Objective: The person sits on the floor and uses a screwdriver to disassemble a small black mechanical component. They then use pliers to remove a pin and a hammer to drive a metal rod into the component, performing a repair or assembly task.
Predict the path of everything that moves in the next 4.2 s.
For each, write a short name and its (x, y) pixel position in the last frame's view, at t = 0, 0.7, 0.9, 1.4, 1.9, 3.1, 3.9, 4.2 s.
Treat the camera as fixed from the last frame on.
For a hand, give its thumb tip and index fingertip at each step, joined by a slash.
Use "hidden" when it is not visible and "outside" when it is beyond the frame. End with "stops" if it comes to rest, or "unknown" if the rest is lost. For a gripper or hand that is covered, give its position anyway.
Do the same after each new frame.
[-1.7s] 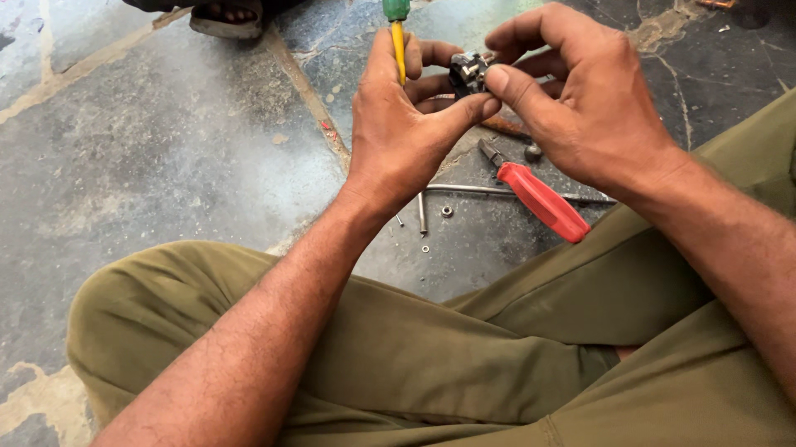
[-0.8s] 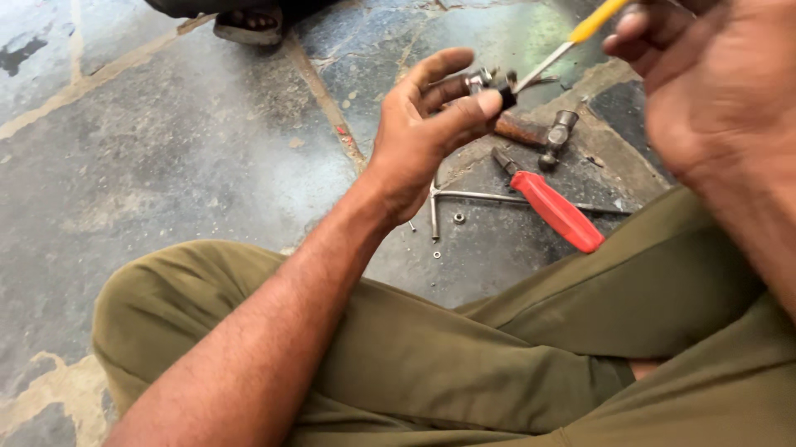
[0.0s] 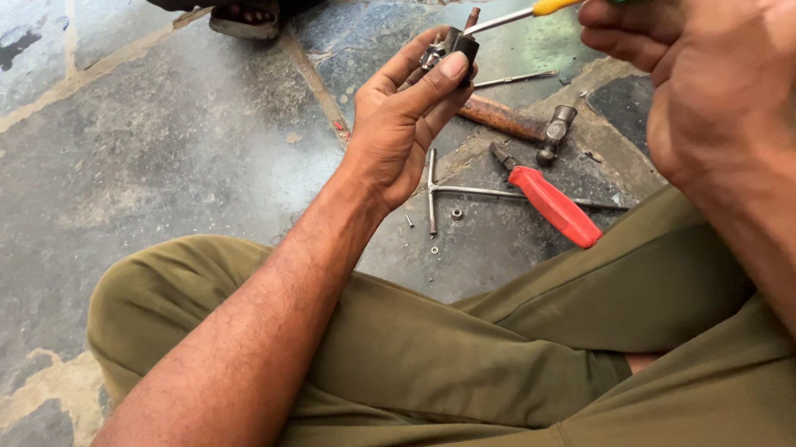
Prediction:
green and yellow screwdriver: (566, 3) (535, 46) (523, 61) (491, 118) (526, 90) (535, 120) (596, 49) (562, 79)
black mechanical component: (453, 52) (430, 77) (424, 94) (386, 104) (411, 78) (433, 106) (434, 90) (481, 115)
left hand: (450, 66)/(446, 33) (466, 85)/(437, 48) (463, 91)/(417, 69) (424, 123)/(394, 83) (452, 97)/(430, 54) (459, 135)/(451, 79) (469, 103)/(453, 65) (510, 138)/(503, 91)
right hand: outside (589, 40)/(613, 33) (562, 43)/(577, 39) (511, 136)/(495, 105) (542, 103)/(528, 68) (555, 132)/(528, 102) (570, 86)/(566, 54) (518, 109)/(516, 91)

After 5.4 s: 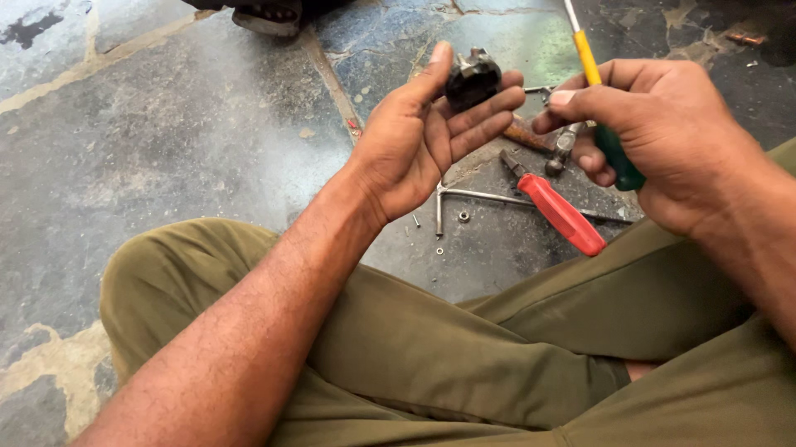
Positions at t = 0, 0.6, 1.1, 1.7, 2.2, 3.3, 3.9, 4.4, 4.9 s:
green and yellow screwdriver: (595, 82) (575, 83) (575, 80) (573, 78) (574, 79) (614, 58) (643, 40) stops
black mechanical component: (473, 79) (516, 118) (518, 116) (518, 114) (523, 113) (479, 74) (476, 70) (473, 74) (479, 199)
metal plunger pin with contact plate: hidden hidden hidden hidden hidden (540, 64) (573, 51) (570, 48) (572, 31)
small dark metal clip: (547, 98) (524, 163) (506, 213) stops
left hand: (436, 42)/(492, 66) (501, 83)/(533, 98) (503, 85)/(541, 87) (494, 71)/(544, 81) (493, 71)/(540, 80) (434, 40)/(499, 63) (427, 39)/(497, 53) (428, 44)/(490, 55) (505, 219)/(472, 196)
right hand: (564, 98)/(560, 101) (529, 131)/(526, 57) (530, 132)/(525, 84) (530, 122)/(528, 86) (526, 125)/(532, 79) (559, 70)/(586, 68) (602, 33)/(587, 43) (593, 50)/(583, 23) (606, 38)/(587, 30)

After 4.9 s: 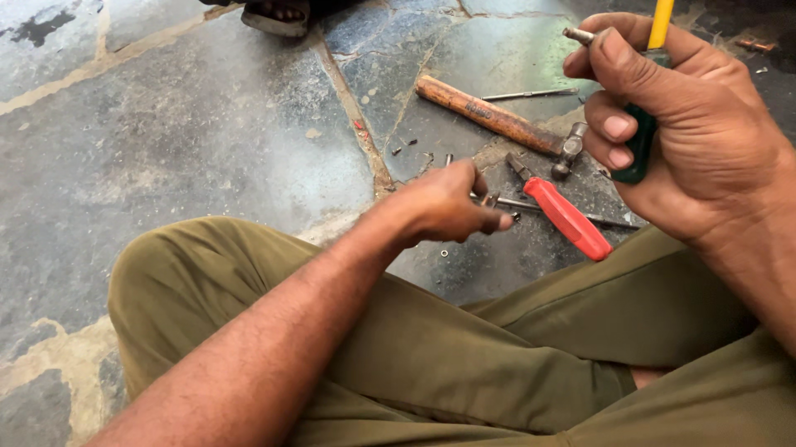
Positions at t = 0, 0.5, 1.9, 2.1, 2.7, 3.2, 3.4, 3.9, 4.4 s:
green and yellow screwdriver: (657, 45) (663, 53) (567, 136) (505, 199) (493, 209) (523, 164) (541, 109) (493, 231) (452, 241)
black mechanical component: (485, 202) (500, 274) (521, 88) (518, 64) (462, 56) (461, 81) (465, 93) (464, 75) (458, 127)
red-handled pliers: (558, 210) (558, 210) (558, 210) (558, 210) (558, 210) (558, 210) (558, 210) (558, 210) (521, 175)
metal plunger pin with contact plate: (583, 36) (609, 28) (674, 156) stops
left hand: (512, 223)/(478, 199) (483, 217)/(474, 228) (498, 120)/(522, 49) (485, 81)/(520, 31) (424, 40)/(488, 39) (429, 45)/(479, 84) (438, 59)/(473, 95) (432, 52)/(475, 71) (451, 99)/(465, 110)
right hand: (618, 44)/(598, 36) (641, 18)/(615, 40) (528, 156)/(525, 156) (505, 218)/(504, 206) (495, 229)/(492, 204) (522, 174)/(519, 148) (549, 114)/(571, 81) (524, 169)/(533, 143) (503, 250)/(464, 216)

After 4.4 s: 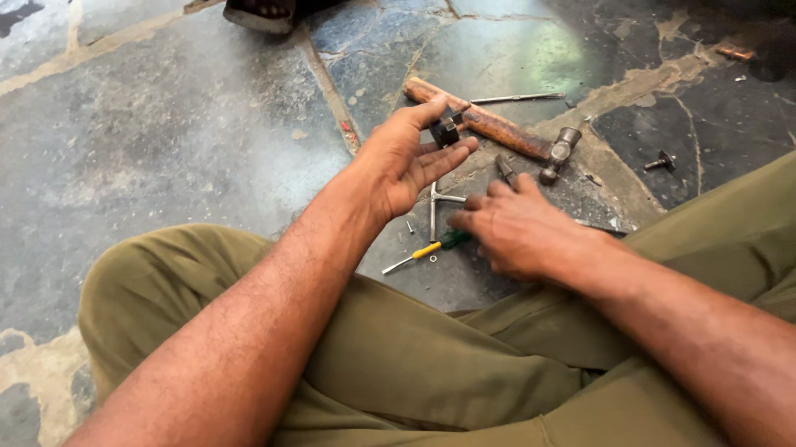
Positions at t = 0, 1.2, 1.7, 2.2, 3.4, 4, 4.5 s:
green and yellow screwdriver: (440, 245) (555, 132) (590, 212) stops
black mechanical component: (445, 129) (469, 172) (469, 173) (467, 176) stops
red-handled pliers: (510, 179) (527, 217) stops
thin metal rod: (517, 98) (517, 98) (517, 98) (537, 106) (480, 119) (482, 124) (484, 127)
left hand: (439, 100)/(453, 112) (472, 168)/(467, 152) (471, 175)/(467, 148) (452, 152)/(460, 134) (480, 131)/(476, 134) (479, 143)/(475, 138) (479, 148)/(472, 143)
right hand: (491, 254)/(451, 219) (583, 78)/(592, 82) (550, 98)/(541, 73) (551, 116)/(554, 99) (530, 134)/(549, 111) (501, 196)/(523, 179) (496, 190)/(512, 175)

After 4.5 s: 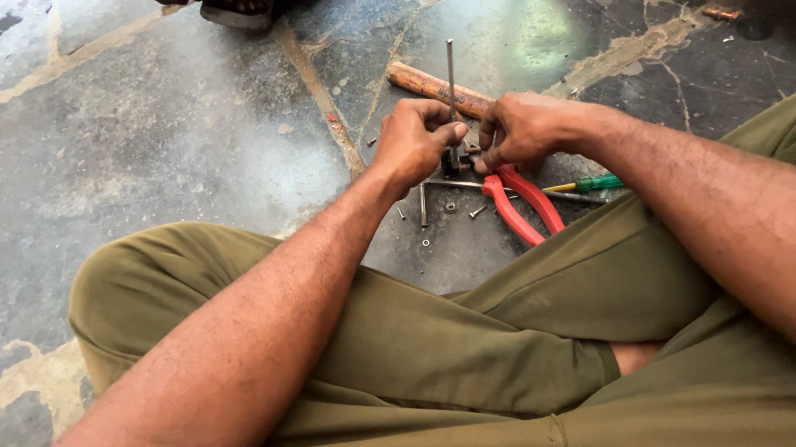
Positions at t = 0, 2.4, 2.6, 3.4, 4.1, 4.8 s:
wooden-handled ball-peen hammer: (468, 101) hidden (646, 70) (627, 135) (613, 148) (613, 144)
thin metal rod: (451, 99) (459, 104) (460, 105) (459, 110) (461, 108) (469, 112)

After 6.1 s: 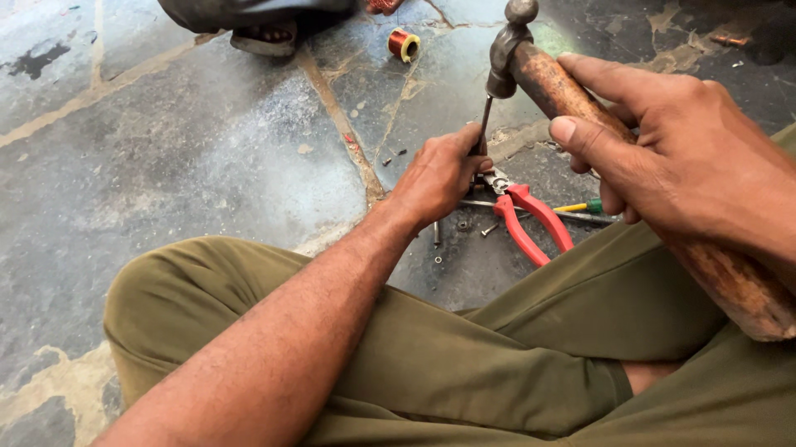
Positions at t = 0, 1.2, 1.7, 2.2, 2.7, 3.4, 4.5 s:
wooden-handled ball-peen hammer: (622, 159) (628, 169) (629, 145) (626, 147) (655, 162) (628, 147) (628, 120)
thin metal rod: (483, 134) (484, 123) (484, 126) (485, 123) (485, 126) (470, 121) (478, 130)
left hand: (487, 160)/(474, 156) (494, 142)/(482, 137) (492, 143)/(480, 138) (493, 142)/(480, 137) (493, 143)/(482, 138) (483, 140)/(471, 138) (487, 145)/(475, 142)
right hand: (563, 134)/(566, 59) (568, 137)/(568, 78) (571, 113)/(570, 36) (555, 120)/(556, 48) (557, 109)/(570, 54) (580, 115)/(599, 41) (577, 97)/(578, 13)

